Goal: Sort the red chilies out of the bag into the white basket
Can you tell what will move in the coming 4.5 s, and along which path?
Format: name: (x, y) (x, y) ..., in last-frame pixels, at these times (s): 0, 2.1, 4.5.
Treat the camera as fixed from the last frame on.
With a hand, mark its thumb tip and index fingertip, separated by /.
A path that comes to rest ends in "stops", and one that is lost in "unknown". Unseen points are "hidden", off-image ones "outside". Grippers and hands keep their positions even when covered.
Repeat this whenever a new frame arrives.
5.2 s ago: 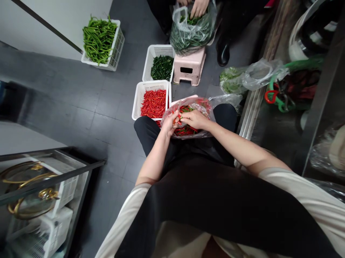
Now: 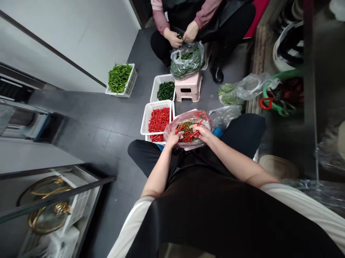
right hand: (190, 129)/(190, 127) (179, 133)/(183, 136) (190, 122)/(189, 123)

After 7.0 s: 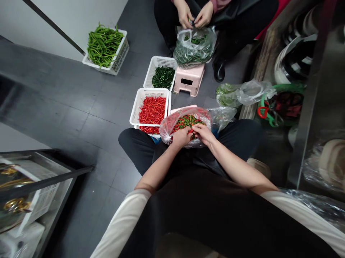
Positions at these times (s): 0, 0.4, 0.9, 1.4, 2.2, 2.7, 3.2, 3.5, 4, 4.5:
handful of red chilies: (188, 133) (183, 136) (185, 126) (185, 128) (185, 136) (182, 136) (179, 137) (170, 142) (169, 141) (174, 134)
left hand: (193, 133)/(192, 131) (185, 136)/(186, 134) (188, 128)/(187, 128) (190, 129)/(188, 130) (191, 137)/(189, 140) (187, 137)/(186, 139) (183, 141)/(183, 141) (175, 145)/(175, 145) (175, 144)/(176, 144) (179, 132)/(176, 134)
right hand: (191, 125)/(194, 126) (189, 133)/(192, 132) (199, 127)/(195, 125) (196, 129)/(194, 127) (187, 131)/(191, 134) (190, 127)/(195, 126) (186, 132)/(188, 131) (172, 130)/(169, 128) (174, 136)/(172, 135) (192, 129)/(190, 127)

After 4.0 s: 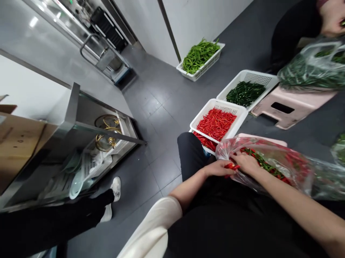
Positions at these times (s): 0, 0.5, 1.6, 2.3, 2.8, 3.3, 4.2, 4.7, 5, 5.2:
handful of red chilies: (232, 166) (244, 162) hidden (246, 158) (252, 159) (242, 156) (248, 156) (245, 159) (228, 141) (214, 125)
small bunch of red chilies: hidden (282, 181) (277, 177) (269, 173) (268, 172) (268, 176) (268, 177) (291, 187) (253, 137) (236, 121)
left hand: (240, 174)/(239, 174) (254, 165)/(245, 164) unknown
right hand: (235, 162)/(232, 159) (275, 172)/(271, 167) (276, 169)/(276, 173) (270, 164)/(265, 169) (269, 166)/(264, 167) (272, 166)/(269, 172) (268, 169)/(266, 175) (290, 175)/(285, 182) (254, 127)/(250, 138) (238, 113)/(235, 121)

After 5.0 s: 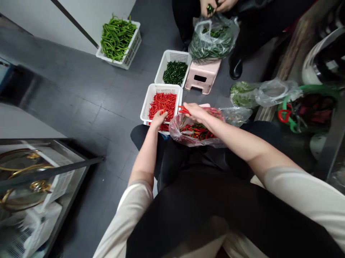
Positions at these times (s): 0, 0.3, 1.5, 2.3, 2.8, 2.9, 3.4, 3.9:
handful of red chilies: (172, 121) (156, 112) hidden hidden hidden hidden hidden hidden
small bunch of red chilies: (184, 110) (169, 101) hidden hidden hidden hidden hidden hidden
handful of red chilies: hidden hidden (193, 134) (190, 136) (192, 133) (193, 133) (197, 137) (200, 148)
right hand: (181, 102)/(183, 112) (167, 94)/(169, 101) (199, 131)/(202, 133) (196, 134)/(194, 135) (200, 129)/(199, 131) (199, 130)/(199, 131) (211, 130)/(212, 128) (208, 136)/(204, 136)

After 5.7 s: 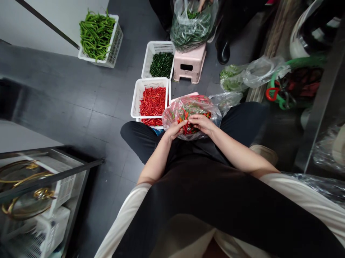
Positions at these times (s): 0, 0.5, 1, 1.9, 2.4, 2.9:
handful of red chilies: (181, 122) (182, 123) (183, 124) (150, 105) hidden hidden
left hand: (188, 120)/(189, 123) (191, 123)/(190, 126) (188, 127)/(188, 129) (154, 107)/(151, 105) (185, 120)/(185, 120) (187, 123)/(185, 125)
right hand: (188, 121)/(189, 121) (190, 116)/(192, 119) (193, 119)/(193, 118) (189, 118)/(191, 118) (187, 121)/(186, 123) (186, 130)/(188, 136)

